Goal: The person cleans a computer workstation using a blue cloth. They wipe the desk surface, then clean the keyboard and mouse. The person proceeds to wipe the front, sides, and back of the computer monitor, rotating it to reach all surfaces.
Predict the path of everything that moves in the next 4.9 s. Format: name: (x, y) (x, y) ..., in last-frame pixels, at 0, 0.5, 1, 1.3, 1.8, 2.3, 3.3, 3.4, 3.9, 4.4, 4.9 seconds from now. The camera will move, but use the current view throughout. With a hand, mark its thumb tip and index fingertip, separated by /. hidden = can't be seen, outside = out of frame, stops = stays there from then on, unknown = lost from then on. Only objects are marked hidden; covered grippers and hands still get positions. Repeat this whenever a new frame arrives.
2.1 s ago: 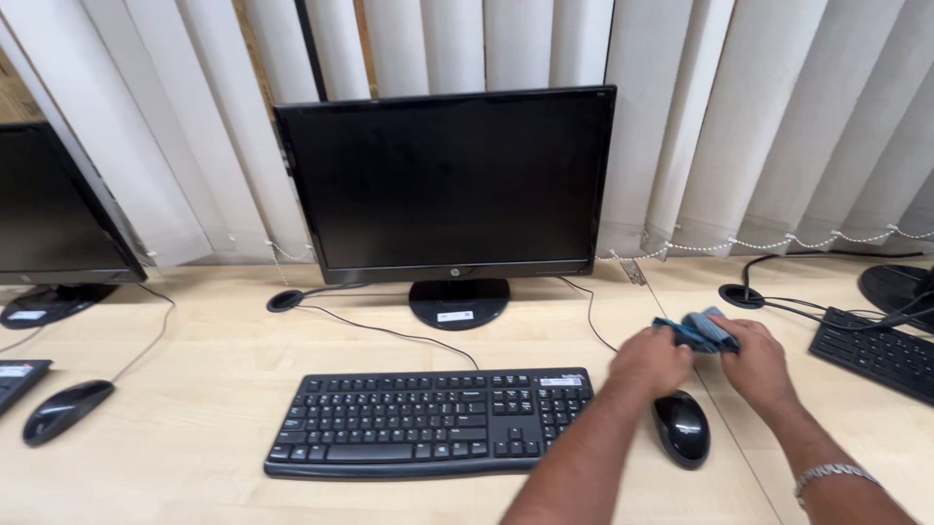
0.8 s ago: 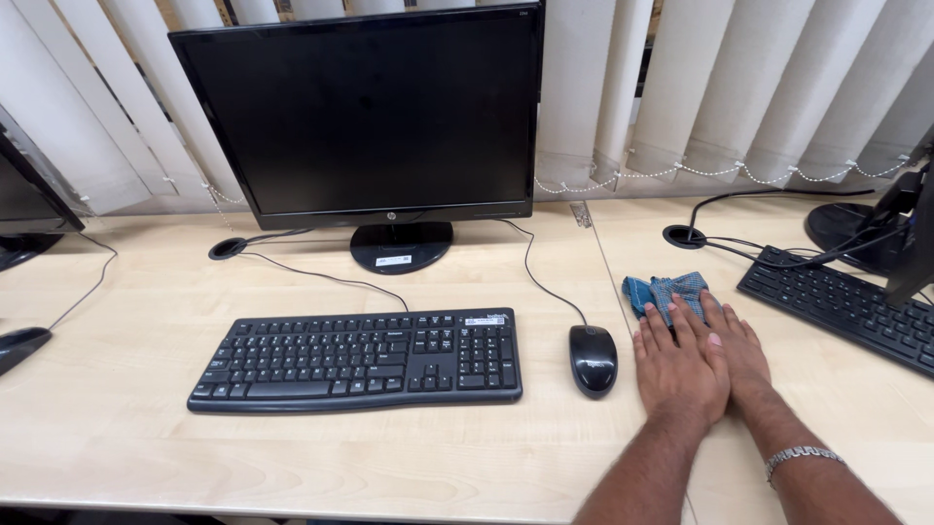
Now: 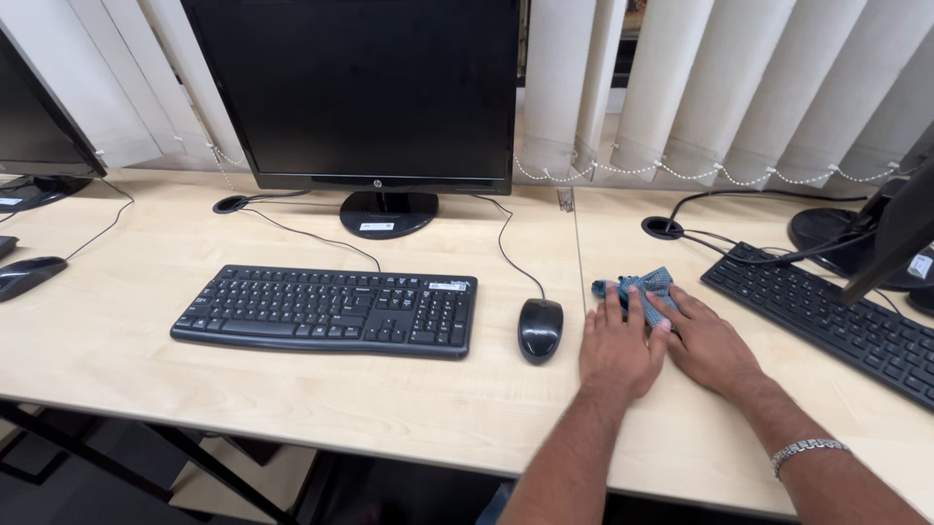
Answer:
blue checked cloth: (636, 295) (650, 293) (653, 292) (659, 295) (662, 312) (727, 347) outside outside outside outside outside
left hand: (666, 320)/(629, 285) (654, 321)/(621, 288) (641, 334)/(617, 291) (642, 329)/(617, 288) (629, 321)/(601, 287) (701, 330)/(648, 309) unknown
right hand: (657, 329)/(649, 291) (663, 324)/(663, 288) (667, 324)/(665, 286) (670, 327)/(668, 287) (679, 337)/(679, 322) (753, 383)/(748, 340) outside outside outside outside outside

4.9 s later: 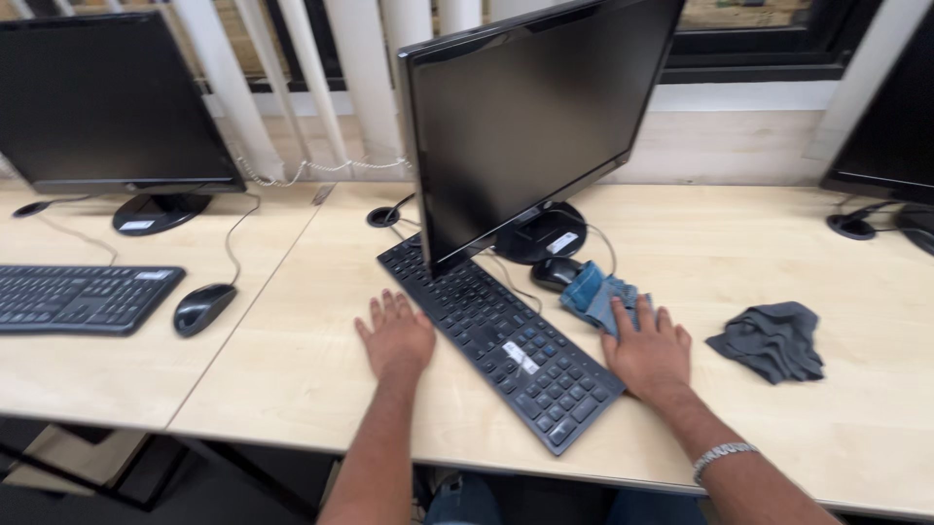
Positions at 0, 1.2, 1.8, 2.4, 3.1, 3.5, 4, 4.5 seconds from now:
blue checked cloth: (598, 298) (619, 284) (624, 289) (610, 288) (579, 291) (594, 289) (643, 283) (665, 266)
slim black keyboard: (496, 335) (496, 335) (496, 335) (522, 345) (541, 345) (558, 342) (599, 353) (596, 343)
left hand: (418, 313)/(397, 291) (417, 313)/(399, 289) (414, 308)/(400, 294) (517, 306)/(469, 287) (539, 314)/(507, 289) (582, 325)/(540, 298) (687, 381)/(618, 333) (565, 293)/(547, 263)
right hand: (605, 335)/(617, 296) (617, 316)/(634, 277) (633, 314)/(650, 293) (634, 296)/(613, 267) (573, 319)/(583, 290) (598, 313)/(594, 282) (654, 298)/(647, 275) (679, 279)/(676, 261)

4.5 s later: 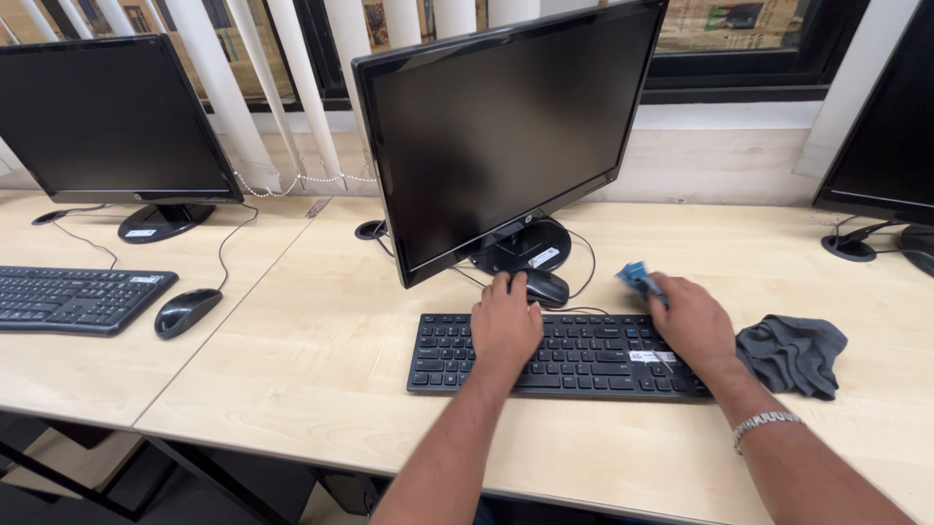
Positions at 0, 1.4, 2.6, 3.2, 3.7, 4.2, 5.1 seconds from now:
blue checked cloth: (641, 281) (681, 273) (593, 311) (607, 300) (504, 312) (467, 316) (530, 296)
slim black keyboard: (566, 356) (566, 356) (570, 360) (592, 348) (587, 342) (589, 340) (590, 349)
black wired mouse: (539, 287) (669, 282) (695, 278) stops
left hand: (537, 307)/(522, 276) (651, 319)/(645, 304) (562, 346)/(514, 301) (549, 324)/(515, 307) (413, 293)/(435, 283) (409, 297)/(431, 284) (450, 278)/(383, 258)
right hand: (654, 295)/(653, 277) (652, 296)/(686, 278) (618, 332)/(610, 275) (634, 314)/(616, 281) (522, 332)/(513, 311) (475, 341)/(470, 324) (538, 309)/(546, 299)

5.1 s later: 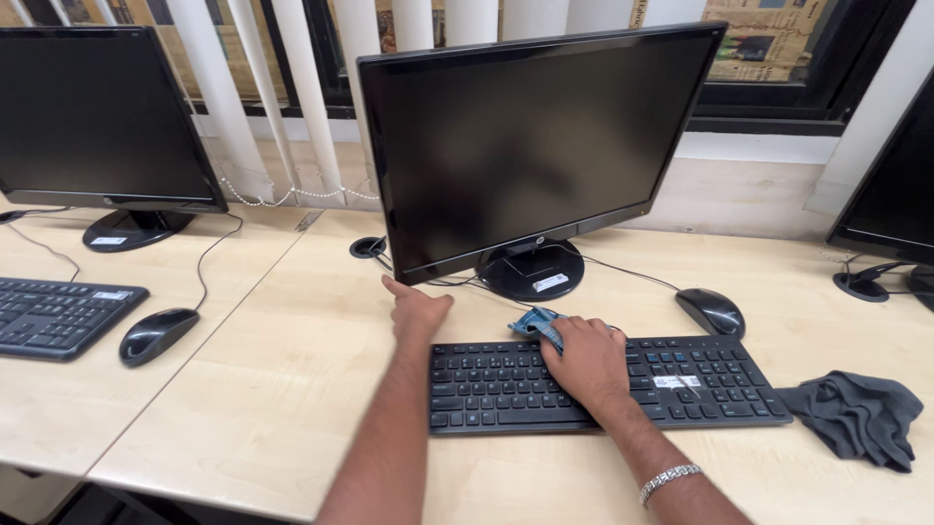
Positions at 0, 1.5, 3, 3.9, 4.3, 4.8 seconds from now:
blue checked cloth: (537, 325) (453, 340) (461, 398) (506, 356) (516, 376) (514, 388)
left hand: (449, 301)/(376, 277) (387, 320)/(406, 294) (404, 321)/(431, 297) (420, 330)/(443, 308) (422, 331)/(444, 310) (425, 333)/(448, 319)
right hand: (546, 340)/(554, 328) (463, 366)/(458, 344) (463, 448)/(436, 418) (521, 379)/(528, 359) (571, 336)/(568, 320) (533, 355)/(576, 346)

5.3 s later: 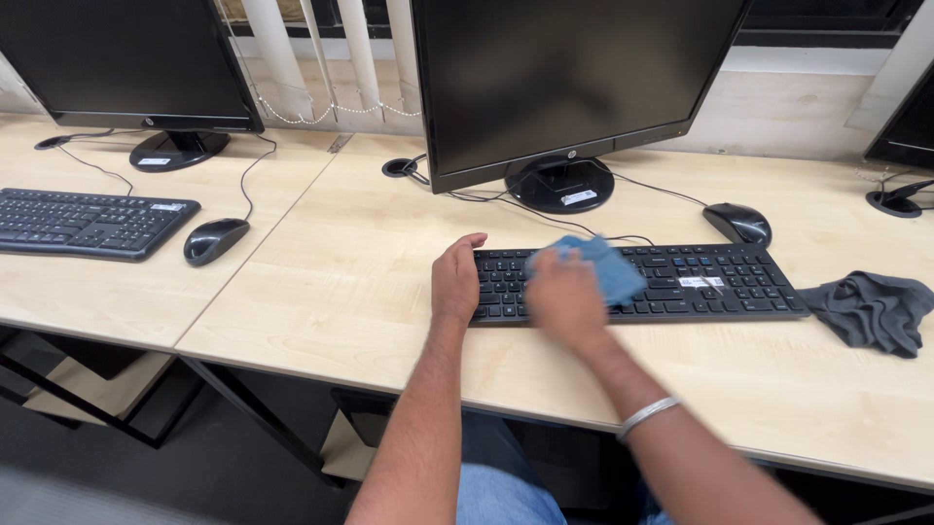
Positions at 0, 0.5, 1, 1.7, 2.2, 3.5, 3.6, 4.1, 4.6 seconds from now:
blue checked cloth: (598, 273) (542, 257) (546, 257) (563, 266) (534, 292) (683, 273) (673, 266) (651, 259) (690, 267)
left hand: (463, 245)/(483, 237) (464, 246)/(483, 237) (463, 247)/(481, 236) (461, 245)/(477, 228) (468, 243)/(483, 236) (552, 268)/(525, 242) (557, 269)/(526, 243) (568, 272)/(538, 241) (563, 267)/(540, 239)
right hand: (537, 281)/(546, 259) (510, 279)/(514, 254) (509, 281)/(513, 272) (526, 286)/(532, 278) (520, 324)/(519, 310) (629, 274)/(634, 256) (622, 272)/(623, 251) (615, 265)/(614, 255) (649, 278)/(649, 262)

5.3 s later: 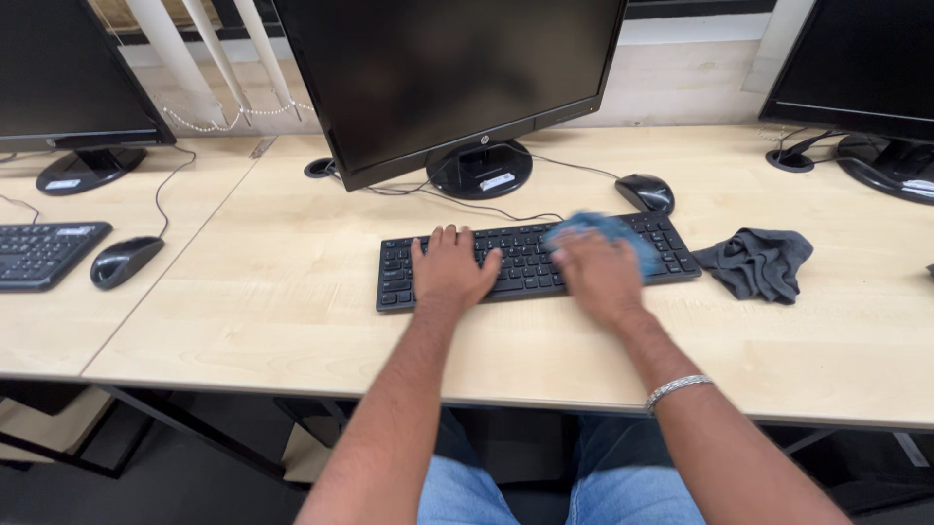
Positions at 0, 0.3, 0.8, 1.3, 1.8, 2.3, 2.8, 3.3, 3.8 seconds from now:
blue checked cloth: (601, 242) (644, 236) (664, 243) (620, 240) (548, 201) (573, 226) (485, 208) (467, 221) (507, 210)
slim black keyboard: (534, 262) (531, 270) (537, 266) (536, 264) (542, 250) (543, 272) (545, 235) (540, 238) (513, 241)
left hand: (497, 255)/(466, 227) (500, 260)/(473, 233) (500, 257)/(476, 232) (509, 261)/(474, 228) (526, 262)/(476, 198) (423, 252)/(386, 246) (438, 240)/(399, 224) (346, 231)/(378, 239) (319, 235)/(346, 236)
right hand: (560, 255)/(561, 237) (601, 246)/(605, 224) (613, 250)/(621, 225) (577, 254)/(573, 231) (509, 225)/(502, 201) (526, 220)/(528, 213) (453, 231)/(448, 212) (423, 241)/(419, 220) (467, 231)/(462, 206)

